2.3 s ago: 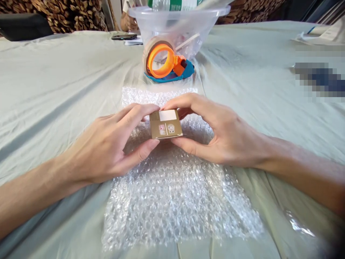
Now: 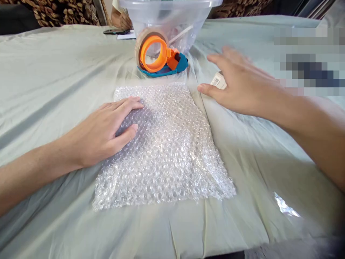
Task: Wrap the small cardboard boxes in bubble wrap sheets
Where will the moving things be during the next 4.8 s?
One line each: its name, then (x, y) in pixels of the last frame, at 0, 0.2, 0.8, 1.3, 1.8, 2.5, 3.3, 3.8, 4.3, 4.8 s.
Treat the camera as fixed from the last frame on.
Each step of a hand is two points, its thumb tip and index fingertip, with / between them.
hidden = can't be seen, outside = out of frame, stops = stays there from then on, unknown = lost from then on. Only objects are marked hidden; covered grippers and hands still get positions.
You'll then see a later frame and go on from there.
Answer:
small cardboard box: (218, 81) (219, 84) (170, 94) (171, 91) (162, 96) (155, 113) (152, 101) (154, 95) (162, 100) (159, 112)
left hand: (137, 125)/(143, 108) (138, 125)/(142, 108) (137, 124)/(144, 109) (138, 124)/(143, 109) (137, 123)/(145, 113) (138, 124)/(146, 106) (148, 122)/(164, 76) (158, 122)/(136, 92) (145, 117)/(152, 86) (130, 99)/(146, 88)
right hand: (192, 91)/(198, 62) (202, 92)/(204, 69) (166, 107)/(167, 71) (170, 89)/(170, 83) (167, 99)/(174, 81) (156, 124)/(151, 96) (156, 123)/(160, 82) (156, 116)/(171, 83) (158, 114)/(157, 99) (165, 99)/(153, 100)

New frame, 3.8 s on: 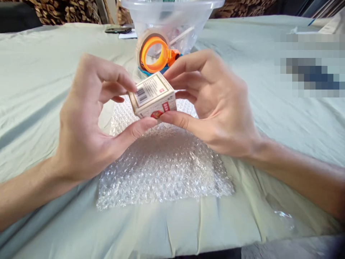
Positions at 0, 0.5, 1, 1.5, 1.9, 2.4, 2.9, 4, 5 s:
small cardboard box: (153, 97) (161, 102) (158, 113) stops
bubble wrap sheet: (163, 147) (163, 147) (163, 147) (163, 143) (162, 144) (164, 143) (165, 140) (163, 136) (167, 134)
left hand: (157, 123)/(136, 94) (145, 118)/(152, 88) (130, 100)/(146, 89) (126, 115)/(121, 96) (132, 113)/(137, 89) (130, 113)/(139, 95) (133, 113)/(137, 94) (132, 114)/(142, 89) (131, 104)/(140, 95)
right hand: (155, 117)/(170, 85) (157, 116)/(157, 101) (164, 101)/(152, 102) (183, 110)/(184, 96) (183, 114)/(185, 96) (185, 114)/(181, 93) (192, 112)/(180, 91) (185, 106)/(176, 86) (181, 98)/(189, 77)

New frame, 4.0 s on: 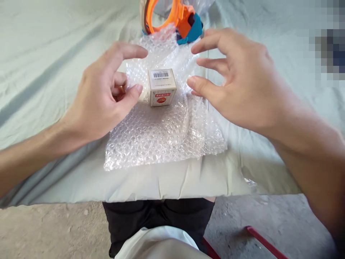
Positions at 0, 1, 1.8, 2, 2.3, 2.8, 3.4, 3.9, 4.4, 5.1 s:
bubble wrap sheet: (164, 112) (168, 110) (160, 112) (160, 109) (162, 107) (164, 103) (165, 100) (167, 96) (166, 98) (168, 105)
left hand: (136, 88)/(146, 60) (134, 77)/(144, 66) (148, 56)/(135, 48) (149, 67)/(130, 54) (138, 78)/(129, 48) (160, 70)/(156, 39) (158, 75)/(182, 57) (160, 85)/(139, 42) (163, 80)/(151, 47) (165, 74)/(172, 60)
right hand: (190, 82)/(183, 58) (187, 72)/(200, 47) (168, 90)/(172, 84) (165, 91)/(156, 91) (171, 90)/(157, 77) (175, 88)/(163, 92) (176, 80)/(165, 86) (176, 79)/(177, 65) unknown

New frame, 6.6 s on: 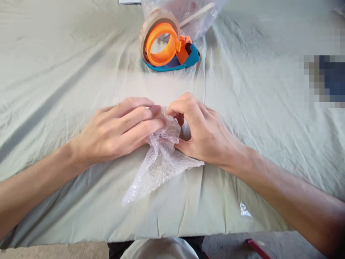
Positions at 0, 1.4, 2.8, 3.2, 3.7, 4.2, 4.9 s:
bubble wrap sheet: (162, 144) (162, 137) (160, 139) (160, 135) (156, 122) (153, 121) (159, 126)
left hand: (150, 120)/(160, 120) (155, 128)/(149, 137) (157, 132)/(145, 141) (160, 136)/(142, 139) (165, 129)/(164, 99) (161, 127)/(163, 90) (158, 129)/(161, 127)
right hand: (174, 128)/(164, 120) (166, 133)/(173, 132) (168, 131)/(176, 137) (163, 135)/(177, 139) (162, 121)/(184, 127) (165, 135)/(147, 129) (161, 136)/(155, 119)

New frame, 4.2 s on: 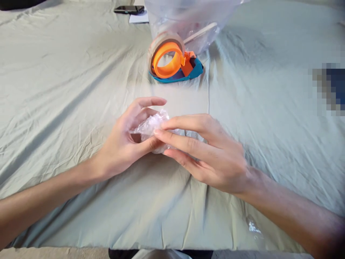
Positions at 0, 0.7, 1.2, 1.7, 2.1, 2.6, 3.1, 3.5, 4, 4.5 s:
bubble wrap sheet: (159, 131) (164, 136) (165, 133) (172, 137) (173, 140) (174, 139) (174, 141) (175, 141) (166, 140) (175, 145)
left hand: (166, 137)/(168, 103) (164, 139)/(166, 137) (159, 145)/(171, 133) (150, 137)/(174, 128) (159, 154)/(177, 132) (158, 143)/(170, 145) (161, 144)/(165, 148) (167, 146)/(166, 153) (163, 141)/(169, 150) (170, 146)/(167, 153)
right hand: (170, 145)/(154, 139) (165, 145)/(161, 130) (182, 145)/(170, 132) (190, 140)/(172, 138) (178, 137)/(174, 142) (198, 134)/(181, 138) (190, 135)/(179, 141) (191, 135)/(183, 147) (191, 147)/(177, 154) (224, 143)/(200, 143)

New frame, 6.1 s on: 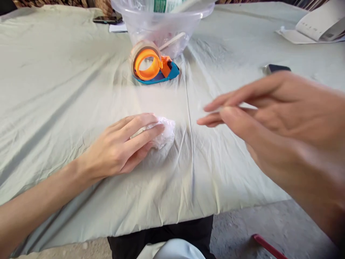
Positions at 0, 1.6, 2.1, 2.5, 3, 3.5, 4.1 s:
left hand: (146, 139)/(162, 130) (151, 139)/(151, 146) (152, 142)/(148, 155) (151, 137)/(152, 145) (151, 135)/(155, 143) (154, 135)/(155, 144) (163, 137)/(162, 127)
right hand: (206, 104)/(206, 112) (178, 150)/(169, 154) (170, 159)/(168, 156) (177, 161)/(176, 167) (171, 148)/(166, 153) (170, 149)/(168, 153) (166, 150)/(173, 150)

